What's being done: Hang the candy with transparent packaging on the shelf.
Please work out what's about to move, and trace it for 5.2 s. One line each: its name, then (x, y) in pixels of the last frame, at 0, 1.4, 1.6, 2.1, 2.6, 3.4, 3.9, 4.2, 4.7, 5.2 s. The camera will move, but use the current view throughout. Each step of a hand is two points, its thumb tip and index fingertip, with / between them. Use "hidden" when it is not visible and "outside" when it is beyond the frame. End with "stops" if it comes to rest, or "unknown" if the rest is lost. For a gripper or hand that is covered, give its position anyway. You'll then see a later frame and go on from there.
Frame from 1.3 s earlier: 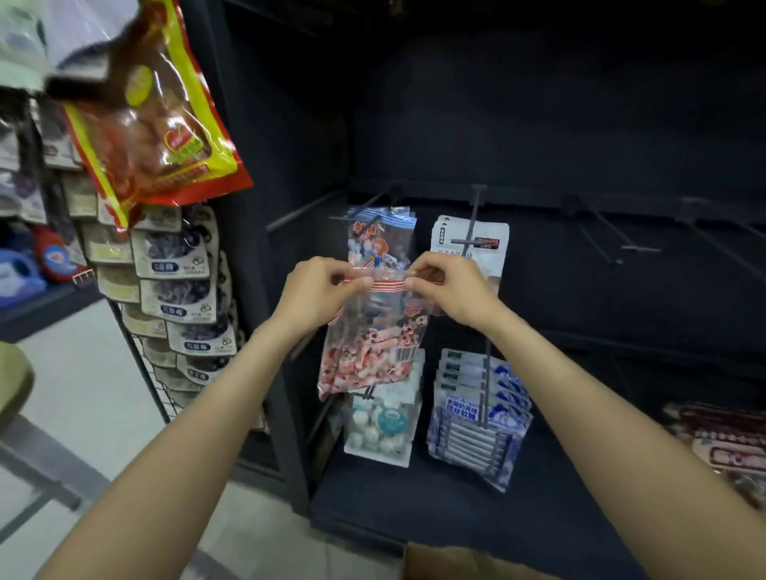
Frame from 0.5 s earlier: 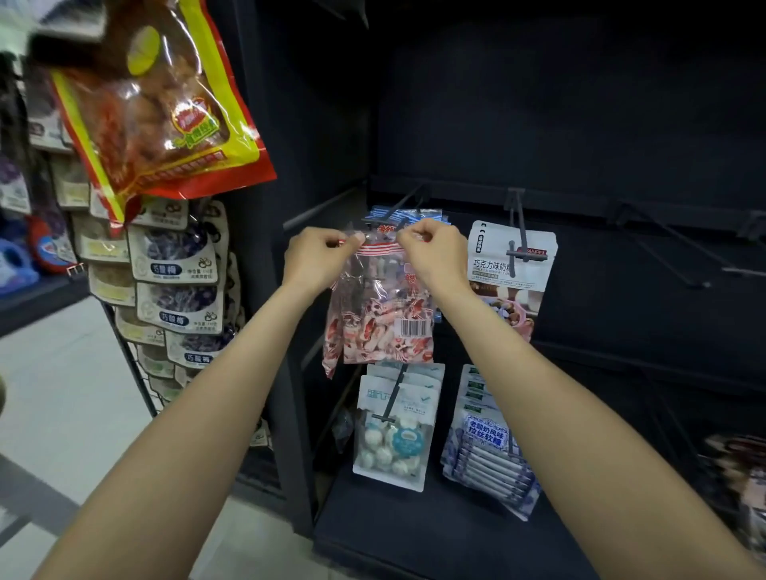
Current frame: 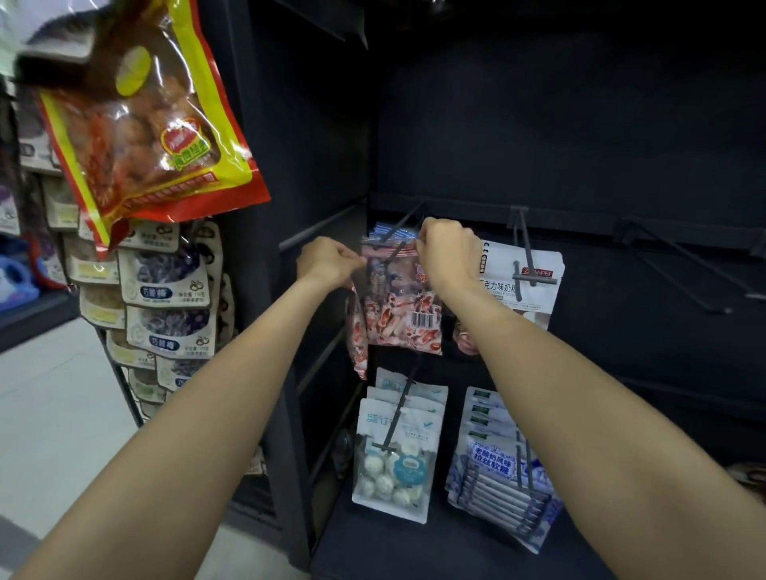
clear pink milk candy bag: (357, 329) (390, 309) (390, 302) (403, 295) stops
clear pink milk candy bag: hidden hidden hidden hidden outside outside outside outside outside (421, 374)
left hand: (364, 260)/(361, 267) (385, 247)/(379, 246) (399, 234)/(388, 235) (403, 360)/(401, 335) outside outside outside outside (491, 555)/(484, 556) (404, 310)/(393, 315)
right hand: (429, 235)/(429, 235) (423, 243)/(426, 250) (438, 244)/(436, 230) (447, 378)/(440, 354) outside outside outside outside (549, 569)/(555, 556) (439, 304)/(457, 296)

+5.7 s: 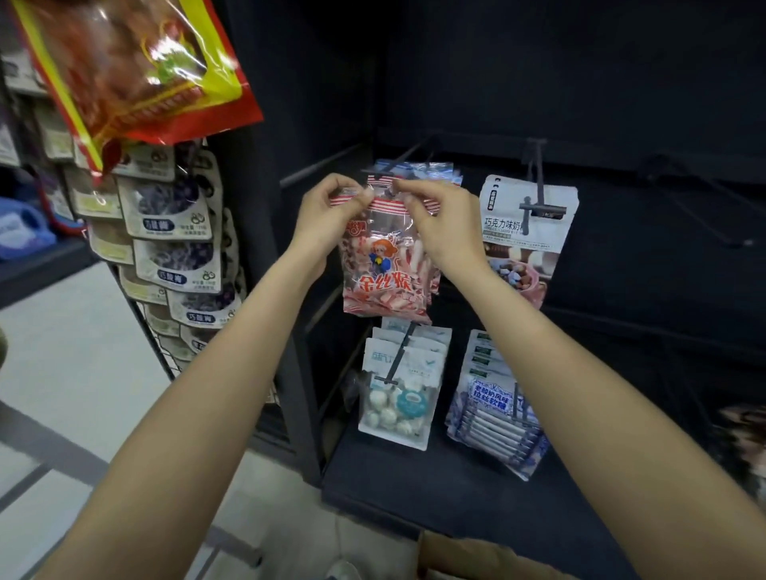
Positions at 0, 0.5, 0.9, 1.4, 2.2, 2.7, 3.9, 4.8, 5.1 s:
clear pink milk candy bag: (385, 256) (387, 250) (398, 234) hidden hidden hidden (383, 241) stops
orange-edged stone candy packet: hidden hidden hidden hidden outside outside (555, 471) (503, 257) (522, 230)
orange-edged stone candy packet: hidden hidden hidden hidden outside outside (634, 534) (553, 296) (562, 276)
left hand: (375, 191)/(366, 194) (394, 176)/(383, 177) (404, 276)/(372, 234) outside outside outside (530, 415)/(520, 421) (505, 217)/(495, 230) (498, 203)/(490, 202)
right hand: (407, 193)/(397, 177) (412, 218)/(412, 166) (434, 294)/(432, 249) outside outside outside (620, 471)/(629, 446) (577, 236)/(568, 235) (583, 233)/(587, 214)

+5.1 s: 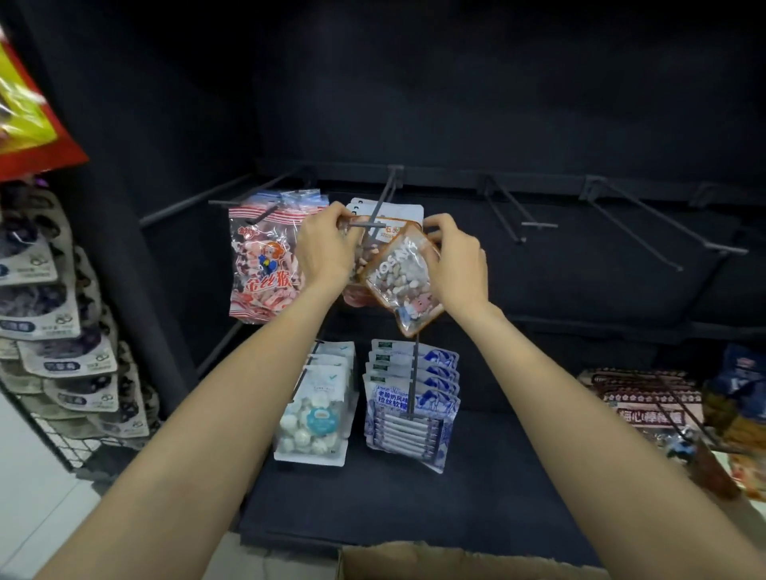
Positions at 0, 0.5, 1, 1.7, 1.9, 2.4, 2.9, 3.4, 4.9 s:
orange-edged stone candy packet: (407, 279) (402, 341) (378, 306) (378, 260) (383, 255) (381, 276) stops
orange-edged stone candy packet: hidden hidden hidden hidden hidden hidden outside outside (500, 545)
left hand: (359, 221)/(352, 221) (398, 314)/(395, 296) (348, 265)/(347, 267) (354, 219)/(347, 221) (361, 222)/(346, 208) (416, 455)/(428, 437) outside outside (450, 533)/(455, 522)
right hand: (424, 241)/(426, 225) (389, 298)/(396, 291) (410, 264)/(404, 276) (410, 226)/(419, 232) (411, 240)/(422, 228) (463, 504)/(453, 493) outside outside (532, 516)/(551, 501)

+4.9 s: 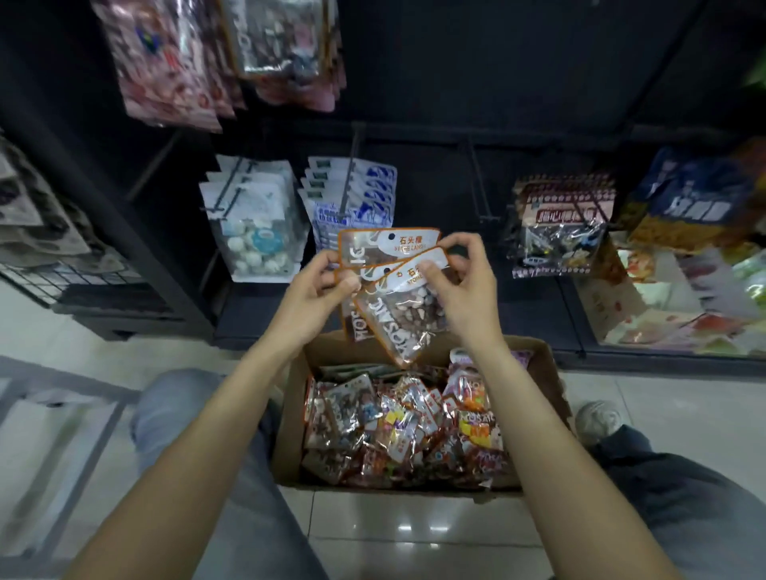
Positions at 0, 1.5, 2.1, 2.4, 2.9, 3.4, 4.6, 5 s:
orange-edged stone candy packet: (369, 254) outside outside outside outside hidden hidden hidden
orange-edged stone candy packet: hidden hidden (252, 57) (238, 20) (246, 31) (273, 6) hidden hidden
orange-edged stone candy packet: (407, 307) (312, 55) (284, 83) (297, 65) (298, 70) (311, 46) (252, 15) (278, 5)
left hand: (354, 280)/(355, 269) outside (237, 43)/(235, 44) outside outside outside outside outside
right hand: (420, 260)/(437, 246) outside (303, 26)/outside (314, 11)/outside (323, 14)/outside outside outside (318, 27)/outside

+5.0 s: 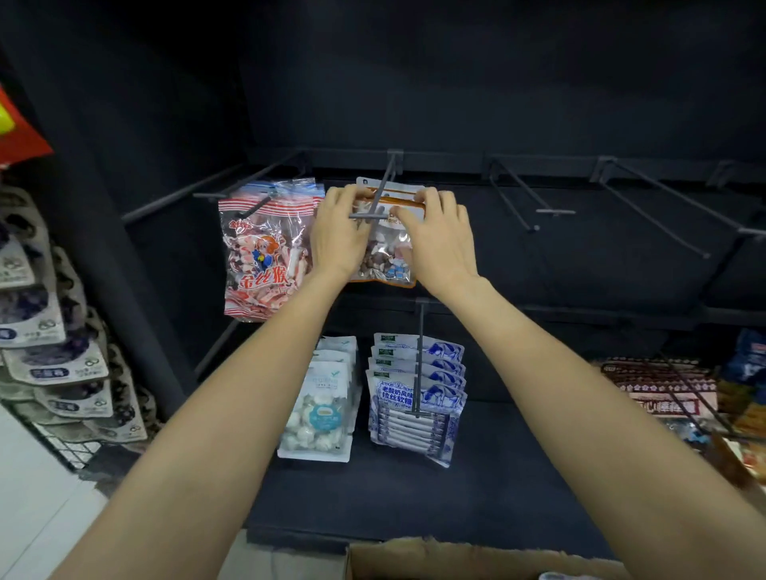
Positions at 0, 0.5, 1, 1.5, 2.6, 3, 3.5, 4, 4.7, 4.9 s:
orange-edged stone candy packet: hidden hidden hidden hidden hidden hidden hidden outside (560, 577) (583, 575)
orange-edged stone candy packet: outside outside outside outside outside outside outside outside outside (416, 538)
left hand: (374, 214)/(371, 196) (380, 367)/(378, 341) outside/(366, 569) outside/(346, 576) outside/(344, 573) outside/(398, 549) outside outside outside/(375, 557) (393, 529)/(382, 493)
right hand: (414, 253)/(405, 217) (447, 395)/(441, 367) outside outside outside outside outside outside (564, 565)/(572, 569) (580, 522)/(585, 516)

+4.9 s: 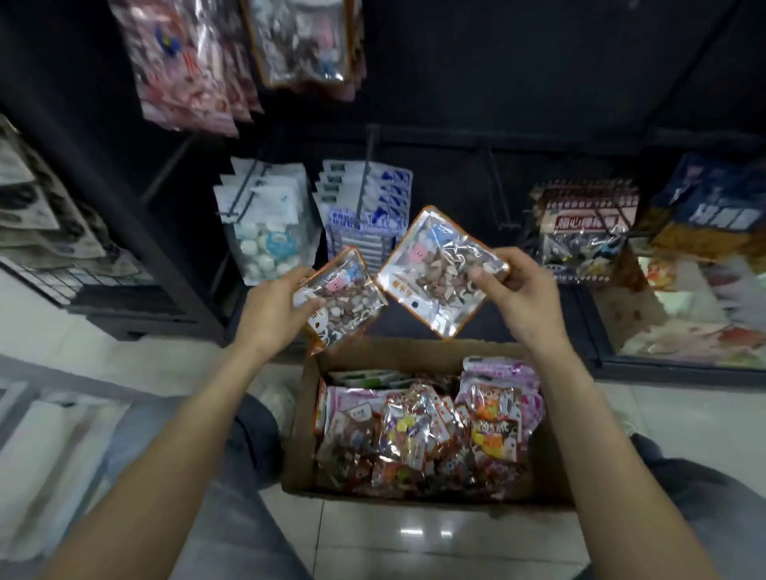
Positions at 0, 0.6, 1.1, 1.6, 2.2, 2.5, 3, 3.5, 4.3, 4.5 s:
orange-edged stone candy packet: (442, 271) (304, 101) (221, 0) outside outside outside outside stops
orange-edged stone candy packet: (342, 299) (281, 158) (248, 122) (213, 70) (248, 120) (259, 91) (239, 130) (298, 77) (275, 57) (276, 48)
purple and orange candy packet: hidden (307, 243) (281, 199) (288, 335) stops
colorful fruit candy packet: hidden hidden hidden hidden hidden hidden (180, 140) (205, 87) (210, 95) (216, 83)
left hand: (325, 296)/(316, 273) (278, 148)/(275, 146) (242, 61)/(243, 37) (191, 13)/outside (221, 44)/outside (237, 42)/outside (243, 82)/(222, 72) (204, 61)/(200, 30) (219, 1)/(213, 19) outside/(216, 8)
right hand: (468, 269)/(473, 264) (343, 185)/(420, 115) (311, 30)/outside (306, 2)/outside outside (302, 31)/outside (242, 130)/(252, 71) (324, 50)/(336, 58) (282, 45)/outside (286, 30)/outside

